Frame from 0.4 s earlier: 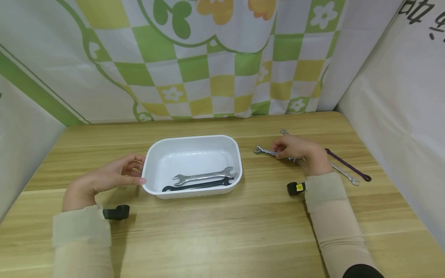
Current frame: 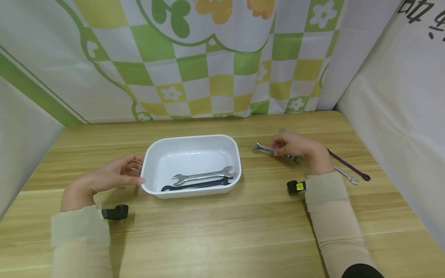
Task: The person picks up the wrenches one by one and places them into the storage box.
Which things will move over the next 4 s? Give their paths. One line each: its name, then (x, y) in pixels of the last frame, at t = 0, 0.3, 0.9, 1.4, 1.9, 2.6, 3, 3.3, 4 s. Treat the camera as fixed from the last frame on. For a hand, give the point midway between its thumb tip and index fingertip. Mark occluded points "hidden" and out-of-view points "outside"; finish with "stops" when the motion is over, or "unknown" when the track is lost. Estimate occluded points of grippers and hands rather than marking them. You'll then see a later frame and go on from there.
large silver open-end wrench: (277, 152) (276, 150) (272, 144) (263, 141) (246, 146) (215, 148) (205, 149) (202, 152) (198, 160)
right hand: (265, 152) (265, 150) (262, 143) (254, 141) (239, 146) (211, 150) (200, 150) (197, 153) (193, 162)

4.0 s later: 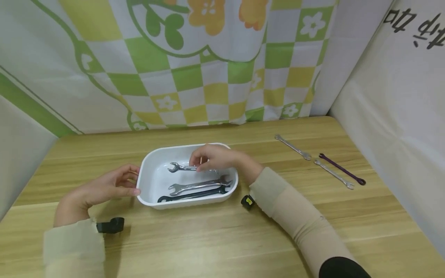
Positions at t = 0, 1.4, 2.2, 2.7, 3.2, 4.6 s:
large silver open-end wrench: (194, 168) (196, 177) stops
right hand: (189, 170) (190, 176) (189, 174) (191, 166) (210, 159) (270, 136)

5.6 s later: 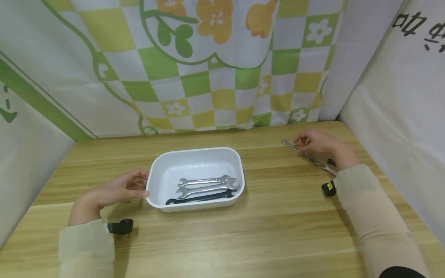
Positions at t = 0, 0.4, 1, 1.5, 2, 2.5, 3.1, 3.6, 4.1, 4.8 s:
medium silver open-end wrench: (301, 152) (300, 153) (297, 157) (296, 159) (297, 161) (298, 161) (298, 162) (295, 162) (285, 159) (266, 153)
right hand: (288, 148) (288, 151) (283, 157) (283, 159) (285, 161) (285, 162) (283, 162) (279, 161) (269, 159) (253, 151)

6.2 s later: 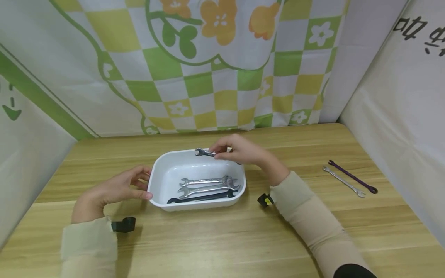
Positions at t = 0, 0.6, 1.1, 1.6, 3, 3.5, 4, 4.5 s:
medium silver open-end wrench: (218, 156) (212, 164) (209, 168) (211, 175) stops
right hand: (207, 155) (201, 165) (198, 170) (200, 173) (207, 169) (220, 165) (242, 157) (265, 153)

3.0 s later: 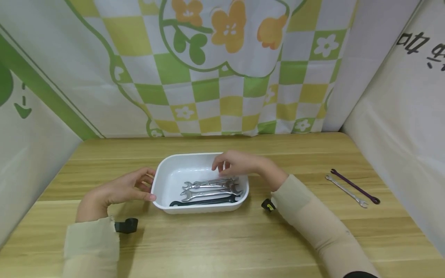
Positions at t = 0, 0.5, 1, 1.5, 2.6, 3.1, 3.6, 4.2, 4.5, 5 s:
right hand: (211, 173) (224, 169) (247, 162) (269, 159) (325, 161) (332, 166) (332, 176) (328, 181) (327, 184) (326, 191)

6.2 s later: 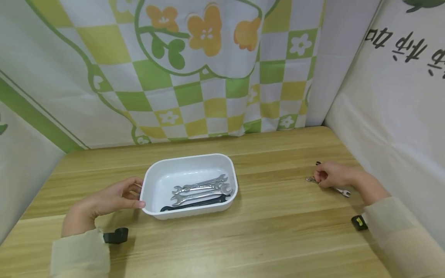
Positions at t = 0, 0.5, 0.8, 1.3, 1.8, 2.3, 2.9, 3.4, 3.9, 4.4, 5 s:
small silver open-end wrench: (328, 186) (328, 184) (328, 186) (328, 184) (327, 183) (319, 180) (310, 173) (300, 171) (282, 170) (264, 168) (235, 166)
right hand: (311, 183) (310, 183) (311, 184) (309, 183) (306, 181) (299, 178) (291, 172) (281, 171) (264, 170) (248, 168) (219, 167)

